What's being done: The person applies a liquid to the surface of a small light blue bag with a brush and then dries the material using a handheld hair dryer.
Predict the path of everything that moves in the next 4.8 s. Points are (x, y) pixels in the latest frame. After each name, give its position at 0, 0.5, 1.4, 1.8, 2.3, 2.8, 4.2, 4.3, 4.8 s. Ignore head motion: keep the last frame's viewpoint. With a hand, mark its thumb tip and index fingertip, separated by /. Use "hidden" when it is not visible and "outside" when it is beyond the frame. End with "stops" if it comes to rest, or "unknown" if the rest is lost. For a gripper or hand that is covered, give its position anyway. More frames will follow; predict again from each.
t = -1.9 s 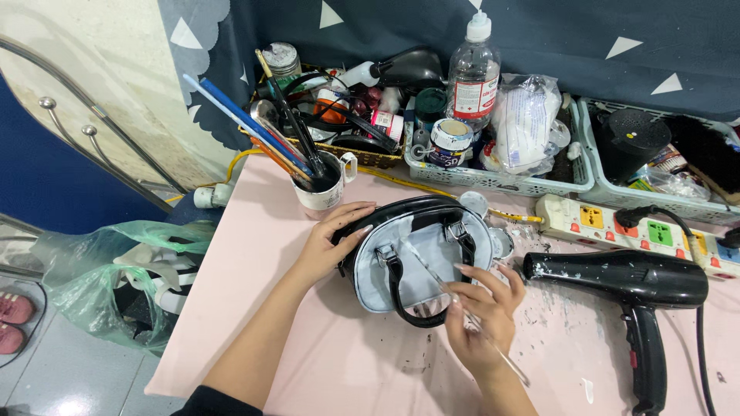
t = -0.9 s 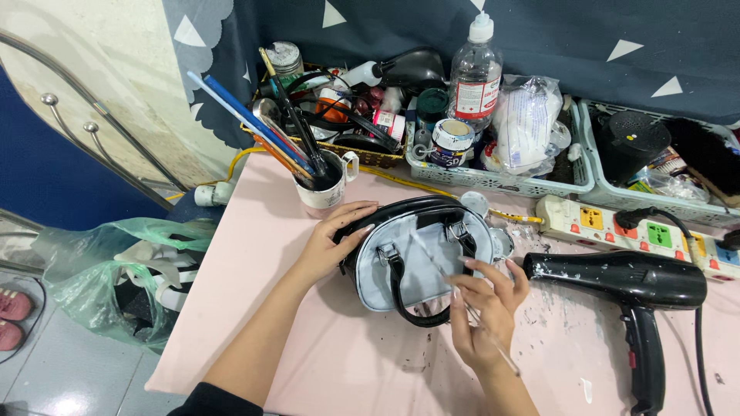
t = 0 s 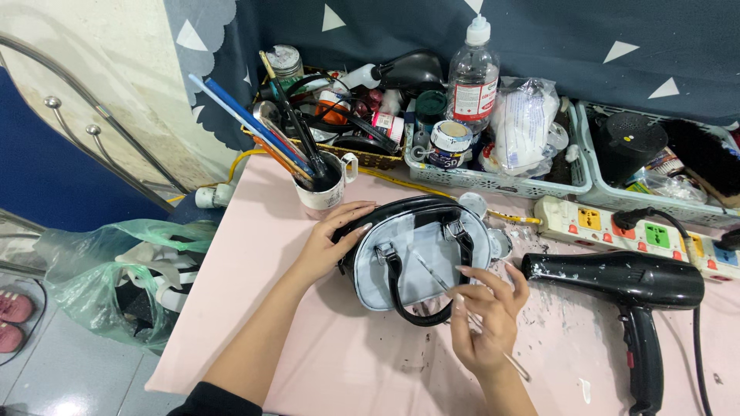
thin paintbrush: (469, 314) (470, 315) (474, 311) (473, 310) (476, 309) (465, 292) (468, 297) (472, 298) (466, 296)

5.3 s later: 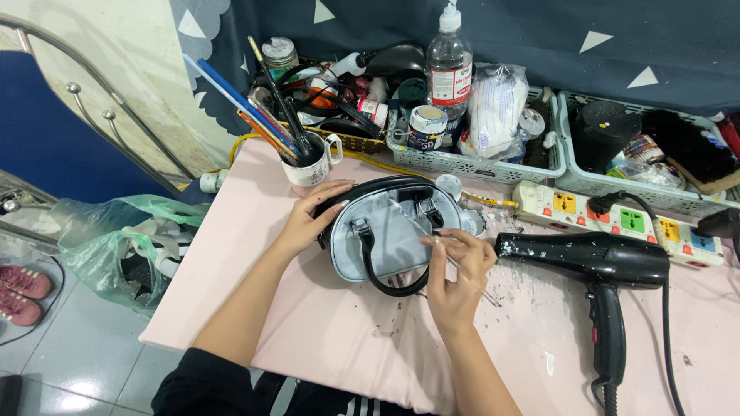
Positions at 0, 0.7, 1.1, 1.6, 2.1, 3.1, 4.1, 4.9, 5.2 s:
thin paintbrush: (447, 257) (428, 262) (424, 262) (446, 259) (454, 267) (451, 258) (442, 262) (458, 257) (461, 268)
right hand: (437, 245)/(438, 252) (423, 251)/(428, 258) (419, 251)/(423, 254) (433, 246)/(434, 248) (439, 249)/(436, 249) (436, 247)/(439, 253) (431, 246)/(434, 252) (444, 243)/(447, 250) (444, 247)/(450, 255)

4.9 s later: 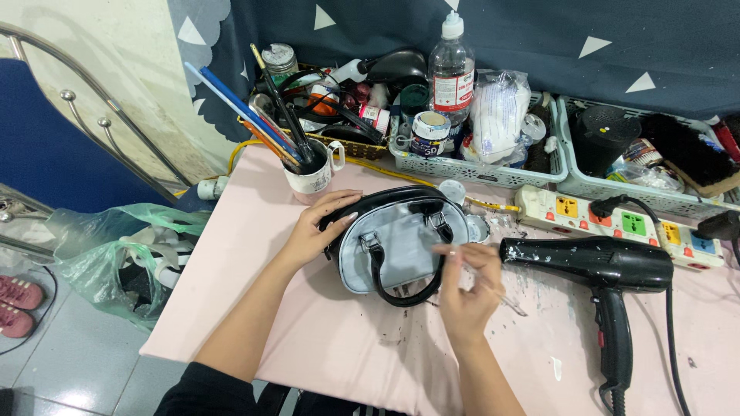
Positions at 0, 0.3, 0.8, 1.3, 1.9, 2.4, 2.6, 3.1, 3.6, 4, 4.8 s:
small light blue handbag with black handles: (399, 240) (400, 241) (400, 241) (399, 240) (399, 239) (398, 237) (398, 235) (394, 231) (388, 239) (395, 256) (396, 247)
thin paintbrush: (467, 267) (471, 278) (462, 271) (449, 275) (456, 281) (492, 278) (577, 267) (592, 270) (529, 261) (505, 253) (511, 255)
left hand: (350, 220)/(359, 199) (351, 220)/(359, 199) (351, 220)/(360, 199) (349, 220)/(358, 199) (347, 219)/(357, 198) (347, 215)/(355, 195) (345, 214)/(353, 194) (340, 207)/(348, 193) (337, 210)/(344, 194) (347, 222)/(357, 206) (347, 217)/(355, 201)
right hand: (452, 253)/(456, 260) (453, 257)/(460, 265) (451, 255)/(457, 263) (444, 265)/(451, 269) (446, 266)/(451, 268) (479, 267)/(485, 270) (585, 262)/(583, 272) (594, 256)/(593, 266) (523, 255)/(525, 257) (496, 248)/(502, 247) (506, 252)/(510, 251)

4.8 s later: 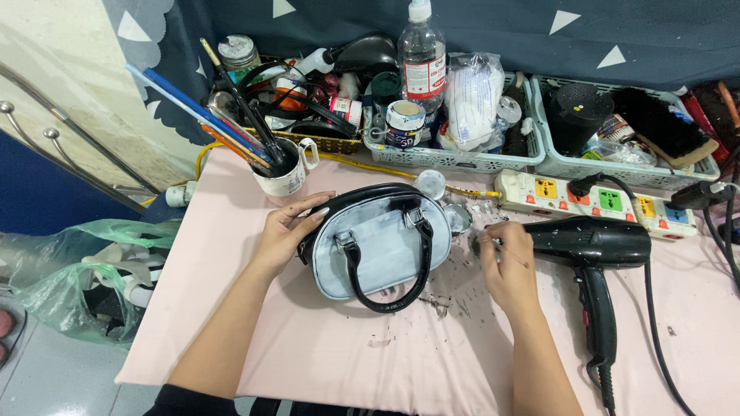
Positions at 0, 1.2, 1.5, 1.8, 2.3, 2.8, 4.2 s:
thin paintbrush: (493, 242) (482, 243) (535, 263) (486, 301) (422, 289) (428, 298) (422, 292)
right hand: (488, 238)/(492, 237) (481, 241)/(488, 242) (523, 244)/(527, 250) (479, 288)/(487, 290) (419, 283)/(424, 287) (422, 285)/(428, 289) (415, 284)/(417, 285)

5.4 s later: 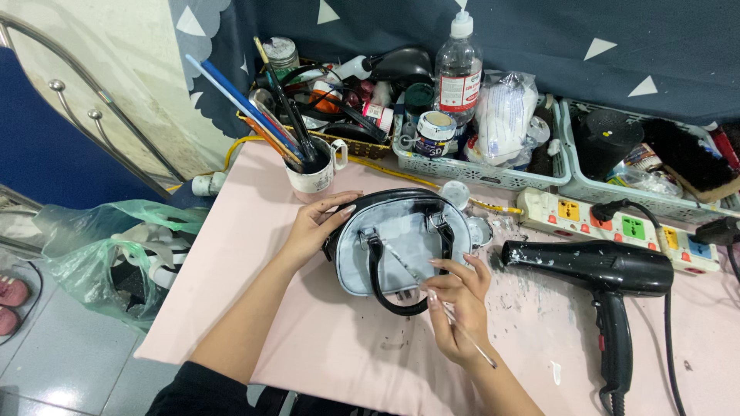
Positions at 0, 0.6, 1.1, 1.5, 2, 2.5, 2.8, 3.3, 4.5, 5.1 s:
thin paintbrush: (437, 300) (458, 288) (457, 289) (452, 300) (448, 301) (448, 284) (452, 284) (444, 286) (474, 298) (483, 285)
right hand: (430, 288)/(435, 292) (452, 282)/(454, 282) (451, 281)/(456, 284) (443, 281)/(447, 284) (440, 283)/(444, 285) (439, 266)/(442, 268) (441, 265)/(446, 267) (436, 268)/(439, 272) (456, 280)/(461, 282) (488, 305)/(481, 281)

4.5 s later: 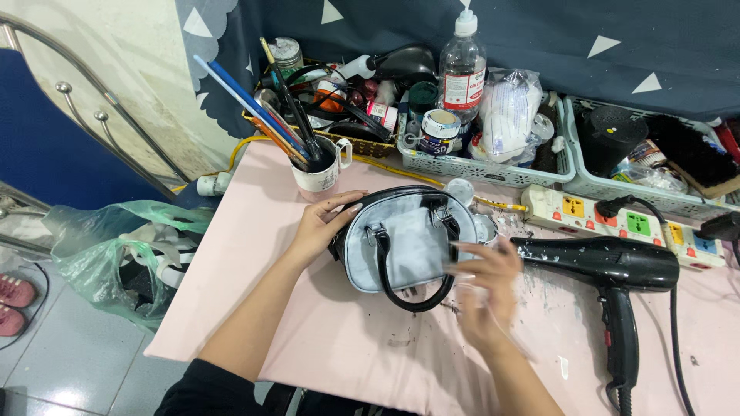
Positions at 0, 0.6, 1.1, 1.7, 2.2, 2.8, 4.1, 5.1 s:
thin paintbrush: (481, 295) (489, 282) (481, 299) stops
black hair dryer: (609, 263) (609, 263) (608, 264) (682, 250) (660, 245) (633, 244) stops
right hand: (462, 277)/(468, 279) (494, 302)/(486, 279) (601, 324)/(632, 325) (654, 321)/(670, 330) (666, 308)/(667, 328) (662, 286)/(664, 305) (658, 273)/(661, 290) (655, 272)/(660, 287)

